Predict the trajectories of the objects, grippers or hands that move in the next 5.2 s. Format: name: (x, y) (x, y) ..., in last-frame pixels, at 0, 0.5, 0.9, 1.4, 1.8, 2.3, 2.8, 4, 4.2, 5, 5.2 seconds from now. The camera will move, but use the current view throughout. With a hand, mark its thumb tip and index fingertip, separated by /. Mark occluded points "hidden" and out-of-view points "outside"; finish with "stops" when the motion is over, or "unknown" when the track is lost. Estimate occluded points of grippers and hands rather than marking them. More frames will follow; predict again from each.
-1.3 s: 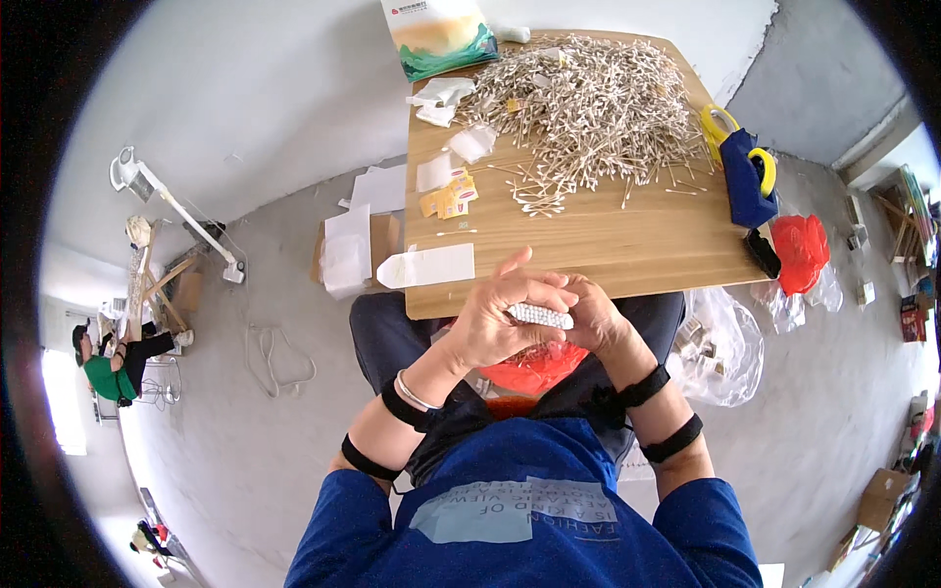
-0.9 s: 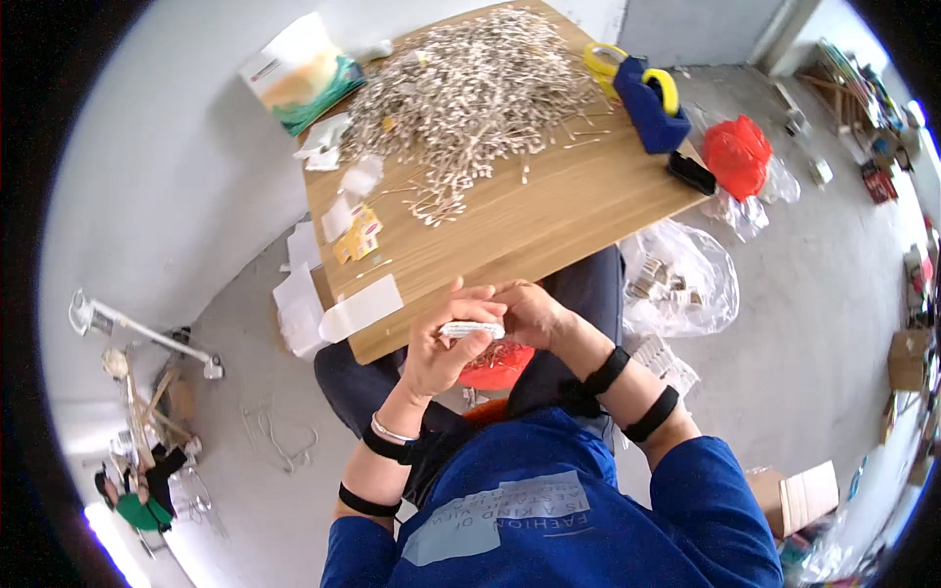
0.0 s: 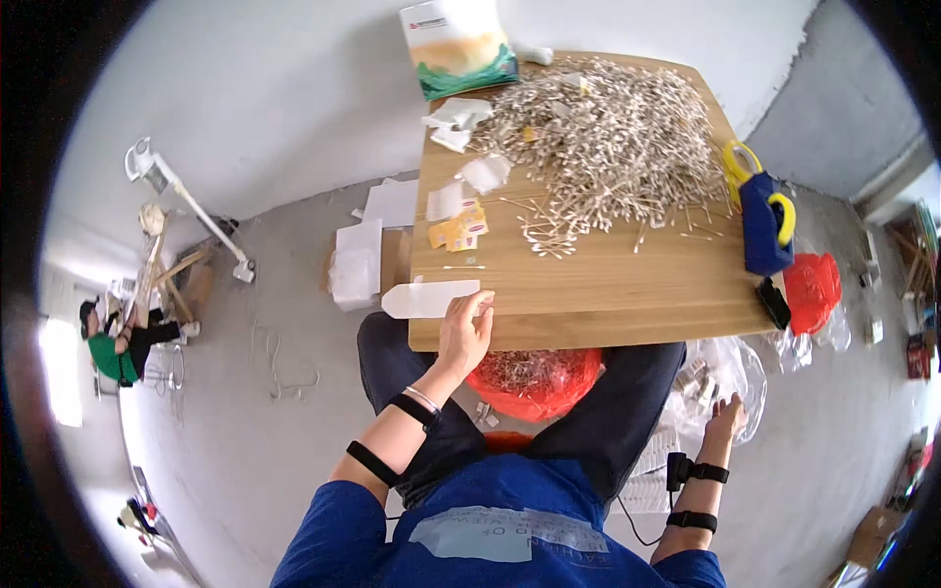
small clear plastic bag: hidden (486, 176) (488, 176) (422, 242) (379, 293) (378, 291) (370, 292) (373, 300) (377, 302) (389, 303) (388, 306)
left hand: (488, 311)/(488, 293) (469, 304)/(447, 276) (473, 307)/(453, 280) (426, 276)/(407, 265) (392, 295)/(375, 283) (393, 300)/(374, 299) (389, 302)/(377, 308) (393, 308)/(399, 307) (396, 308)/(400, 307) (407, 311)/(405, 313) (410, 314)/(405, 317)
right hand: (733, 388)/(737, 393) (505, 185)/(511, 183) (506, 173)/(513, 174) (441, 252)/(445, 254) (400, 292)/(403, 290) (406, 283)/(412, 280) (398, 292)/(402, 290) (399, 288)/(396, 284) (408, 288)/(402, 288) (411, 285)/(400, 265) (411, 289)/(400, 269)

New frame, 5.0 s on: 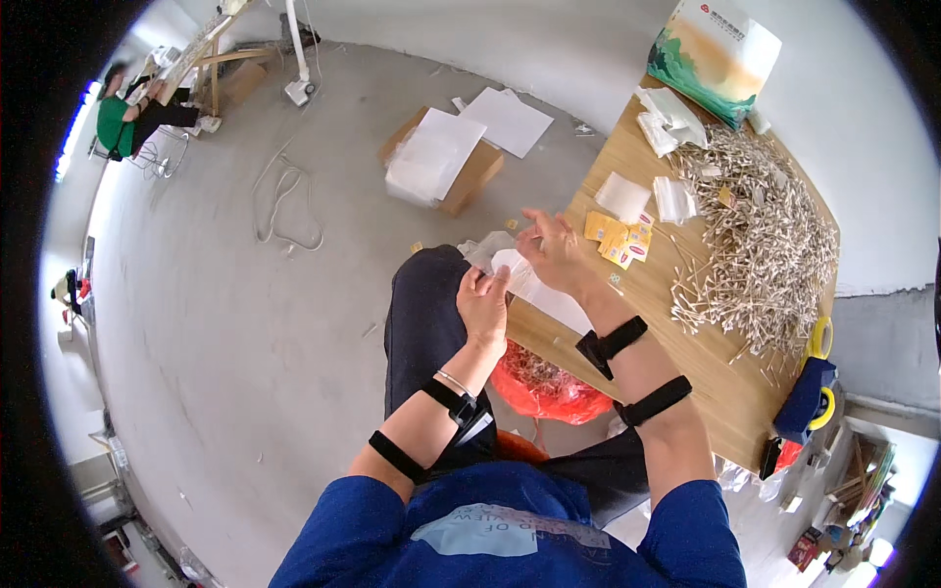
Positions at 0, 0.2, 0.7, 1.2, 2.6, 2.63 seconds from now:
small bunch of loose cotton swabs: hidden hidden hidden (697, 302) (631, 324) (630, 324)
left hand: (502, 270)/(492, 266) (502, 275)/(489, 269) (502, 274)/(482, 260) (581, 324)/(595, 288) (590, 328)/(601, 296) (589, 328)/(600, 297)
right hand: (524, 246)/(523, 215) (519, 249)/(518, 219) (524, 253)/(519, 228) (673, 310)/(708, 291) (627, 334)/(639, 316) (627, 335)/(638, 317)

